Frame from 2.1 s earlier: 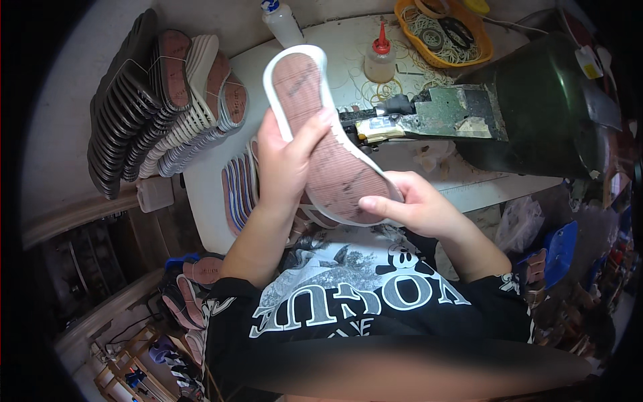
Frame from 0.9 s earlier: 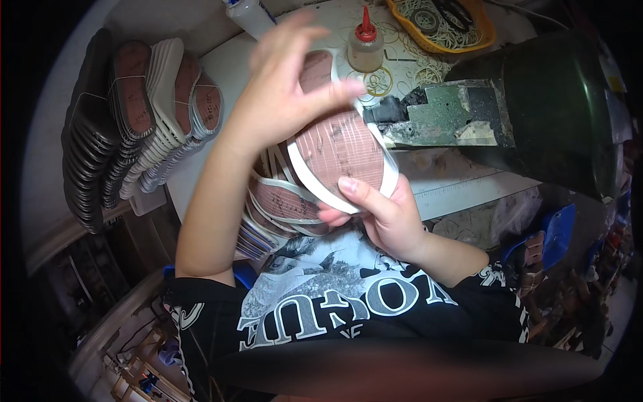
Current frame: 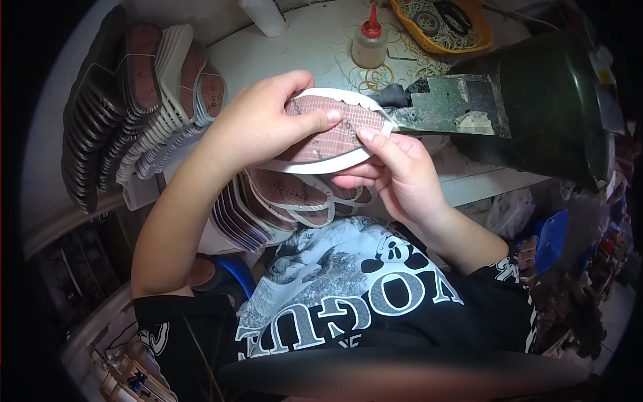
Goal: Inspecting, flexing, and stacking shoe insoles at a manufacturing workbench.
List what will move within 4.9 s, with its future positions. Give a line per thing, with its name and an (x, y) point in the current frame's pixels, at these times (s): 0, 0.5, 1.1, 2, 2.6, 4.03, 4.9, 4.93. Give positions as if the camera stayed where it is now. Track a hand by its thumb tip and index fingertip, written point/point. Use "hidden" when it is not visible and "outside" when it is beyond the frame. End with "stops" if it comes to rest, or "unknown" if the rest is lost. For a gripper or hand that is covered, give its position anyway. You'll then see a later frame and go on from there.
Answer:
pink insole with white edging: (306, 136) (352, 173) (362, 150) (357, 114) (345, 117) (333, 190) (345, 138) (338, 139)
left hand: (336, 117)/(309, 104) (360, 129)/(344, 160) (346, 119)/(331, 151) (351, 118)/(369, 66) (349, 120)/(334, 93) (358, 131)/(340, 167) (344, 69)/(318, 106) (339, 71)/(321, 107)
right hand: (370, 131)/(341, 138) (364, 171)/(351, 167) (368, 230)/(358, 218) (370, 145)/(352, 158) (374, 141)/(346, 147) (375, 156)/(355, 154) (366, 161)/(354, 155) (353, 179)/(347, 171)

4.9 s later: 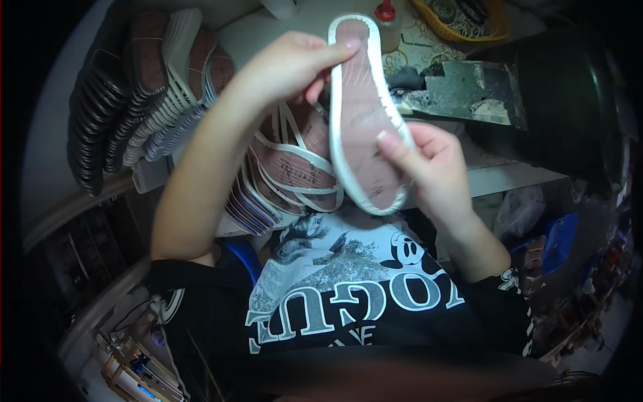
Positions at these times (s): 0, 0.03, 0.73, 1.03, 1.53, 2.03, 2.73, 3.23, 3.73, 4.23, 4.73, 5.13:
pink insole with white edging: (364, 116) (356, 116) (306, 148) (279, 161) (288, 171) stops
pink insole with white edging: hidden hidden (207, 195) (207, 195) (230, 183) (239, 157) (299, 145) (362, 117) (375, 108) (364, 108) (342, 97) (316, 115)
left hand: (365, 47)/(337, 83) (360, 48)/(340, 84) (274, 139)/(314, 146) (243, 162)/(283, 169) (224, 185)/(207, 187) (256, 178)/(233, 144) (329, 161)/(306, 117) (367, 74)/(350, 60) (379, 58)/(358, 54) (376, 96)/(384, 42) (351, 89)/(324, 61) (351, 97)/(315, 92)
right hand: (384, 138)/(372, 134) (371, 156)/(364, 149) (287, 247)/(321, 242) (271, 251)/(305, 245) (287, 217)/(321, 206) (290, 214)/(288, 186) (335, 191)/(345, 200) (387, 171)/(373, 167) (385, 185)/(373, 177) (369, 148)/(352, 154) (376, 126)/(352, 121) (389, 111)/(362, 119)

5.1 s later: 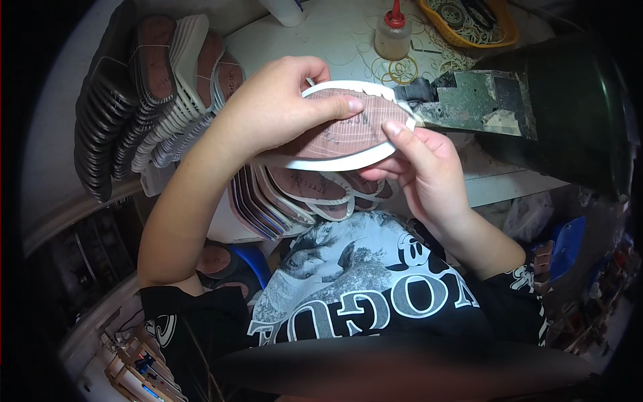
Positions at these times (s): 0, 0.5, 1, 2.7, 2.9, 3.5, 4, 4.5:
pink insole with white edging: (321, 129) (374, 162) (386, 148) (328, 137) (321, 159) (393, 172) (397, 136) (277, 159)
left hand: (356, 109)/(321, 103) (377, 121)/(360, 148) (377, 118)/(356, 139) (374, 114)/(343, 110) (380, 118)/(350, 125) (391, 106)/(365, 144) (385, 71)/(347, 108) (226, 172)/(225, 174)
right hand: (395, 123)/(368, 131) (389, 163)/(375, 156) (387, 222)/(378, 209) (408, 116)/(379, 122) (411, 113)/(381, 126) (408, 125)/(391, 140) (435, 154)/(419, 157) (312, 178)/(307, 145)

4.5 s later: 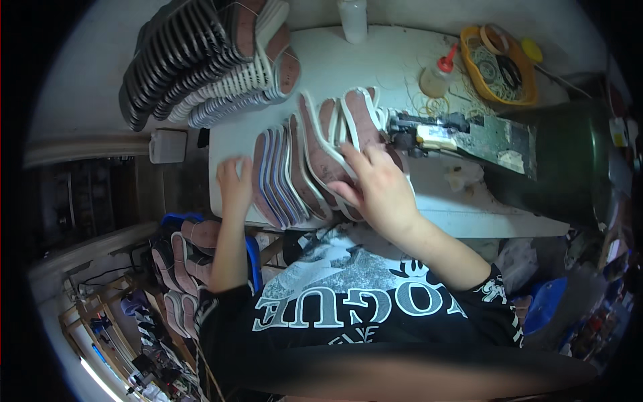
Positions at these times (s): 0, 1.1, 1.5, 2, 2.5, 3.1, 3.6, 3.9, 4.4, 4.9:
pink insole with white edging: (323, 151) (331, 172) stops
pink insole with white edging: (259, 179) (396, 169) (378, 142) (404, 143) (398, 135) (390, 127) (364, 128) (357, 152) (410, 168) (409, 156)
left hand: (248, 160)/(243, 163) (407, 167)/(416, 144) (408, 148)/(397, 116) (423, 106)/(408, 92) (416, 84)/(400, 79) (410, 120)/(393, 91) (397, 117)/(371, 100) (400, 130)/(367, 125) (416, 141)/(394, 158) (414, 127)/(391, 142)
right hand: (344, 179)/(349, 148) (403, 195)/(379, 193) (404, 176)/(396, 181) (427, 180)/(412, 172) (411, 184)/(394, 184) (418, 159)/(397, 154) (434, 142)/(406, 148) (435, 142)/(414, 146) (423, 168)/(413, 157) (404, 235)/(398, 236)

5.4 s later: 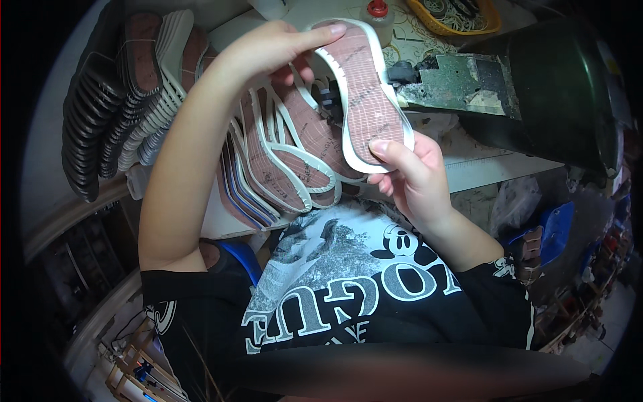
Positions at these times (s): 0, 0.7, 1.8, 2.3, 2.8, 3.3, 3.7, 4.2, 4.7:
pink insole with white edging: (367, 98) (358, 99) (315, 117) (321, 149) (398, 138) (385, 106) (318, 121) (368, 168) (316, 131)
left hand: (352, 34)/(313, 64) (367, 94)/(350, 70) (359, 96)/(341, 96) (368, 92)/(347, 108) (381, 83)/(351, 122) (362, 43)/(332, 75) (289, 79)/(313, 72) (381, 201)/(371, 160) (243, 118)/(267, 110)
right hand: (378, 140)/(368, 150) (383, 113)/(361, 123) (395, 93)/(366, 108) (393, 85)/(371, 100) (421, 170)/(410, 169) (412, 120)/(392, 123) (359, 151)/(363, 128) (365, 220)/(370, 187) (352, 268)/(350, 187)

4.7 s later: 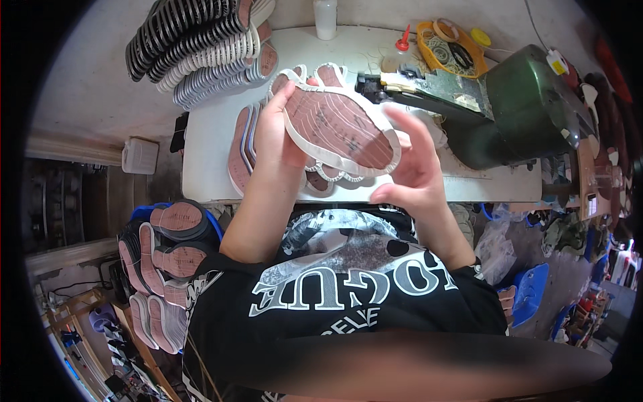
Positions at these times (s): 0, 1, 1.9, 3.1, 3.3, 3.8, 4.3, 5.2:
pink insole with white edging: (334, 126) (290, 119) (254, 143) (281, 112) stops
pink insole with white edging: (238, 151) hidden hidden (274, 134) (364, 140) (366, 101) (377, 99) (373, 83)
left hand: (289, 85)/(310, 84) (245, 109)/(259, 115) (170, 134)/(219, 97) (265, 146)/(267, 121) (357, 128)/(360, 120) (379, 116)/(369, 99) (382, 72)/(373, 70) (380, 89)/(392, 67)
right hand: (370, 203)/(384, 109) (391, 138)/(363, 140) (336, 159)/(327, 144) (388, 166)/(365, 164) (365, 162)/(346, 134) (381, 132)/(380, 148) (393, 144)/(376, 146) (377, 111)/(359, 116)

